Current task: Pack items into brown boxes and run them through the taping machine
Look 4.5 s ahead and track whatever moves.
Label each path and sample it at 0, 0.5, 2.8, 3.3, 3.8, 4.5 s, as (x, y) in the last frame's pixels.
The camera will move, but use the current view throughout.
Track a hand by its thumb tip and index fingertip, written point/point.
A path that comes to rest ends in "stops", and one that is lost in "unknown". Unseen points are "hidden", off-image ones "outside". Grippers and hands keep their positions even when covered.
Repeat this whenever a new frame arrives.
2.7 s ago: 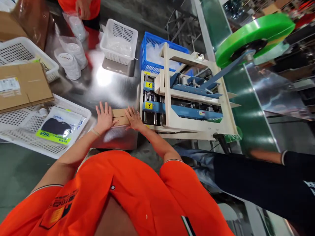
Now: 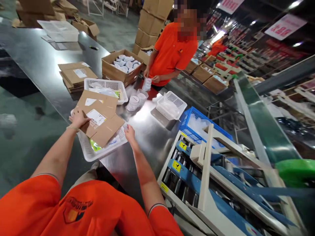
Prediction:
brown cardboard box with white label: (102, 123) (109, 118) (160, 160) (164, 159) (153, 166) (152, 159)
bagged white cylindrical item: (133, 103) (133, 103) (133, 103) (133, 103) (133, 103) (153, 129)
left hand: (91, 118)/(83, 113) (100, 116)/(98, 112) (153, 157)/(154, 143) (146, 155)/(143, 140) (143, 167)/(155, 159) (146, 168)/(150, 147)
right hand: (123, 130)/(124, 125) (135, 121)/(133, 124) (158, 158)/(169, 150) (164, 162)/(164, 158) (145, 130)/(146, 125) (170, 130)/(174, 136)

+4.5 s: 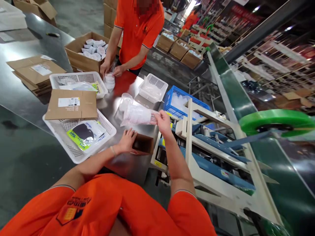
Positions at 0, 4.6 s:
left hand: (138, 153)/(139, 133) (137, 143)/(132, 138)
right hand: (152, 113)/(157, 118) (139, 140)/(140, 140)

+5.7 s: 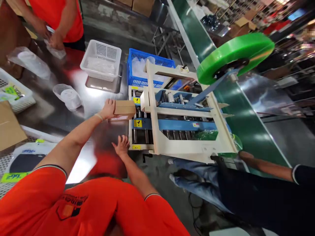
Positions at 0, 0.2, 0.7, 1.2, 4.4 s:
brown cardboard box with white label: (123, 109) (136, 108) hidden hidden hidden
brown cardboard box with white label: (9, 126) (9, 126) outside (25, 118) (113, 134)
left hand: (121, 118)/(115, 101) (136, 118)/(134, 100) outside outside (93, 157)/(92, 135)
right hand: (113, 144)/(118, 137) (114, 144)/(119, 137) (99, 128)/(99, 127) unknown

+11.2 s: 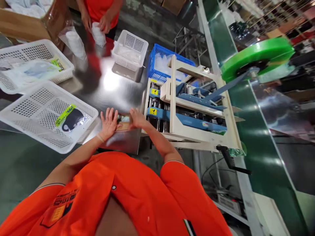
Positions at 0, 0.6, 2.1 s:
brown cardboard box with white label: (123, 123) (136, 101) hidden
white perforated plastic basket: (49, 115) (49, 115) (67, 118)
left hand: (122, 123)/(117, 112) (132, 107)/(129, 94) unknown
right hand: (129, 128)/(128, 111) (131, 127)/(137, 122) (86, 127)/(94, 125)

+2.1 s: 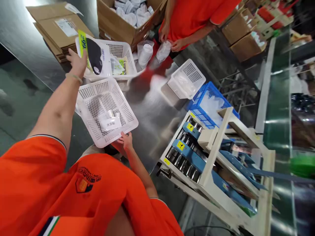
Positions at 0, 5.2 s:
right hand: (121, 131)/(126, 130) outside

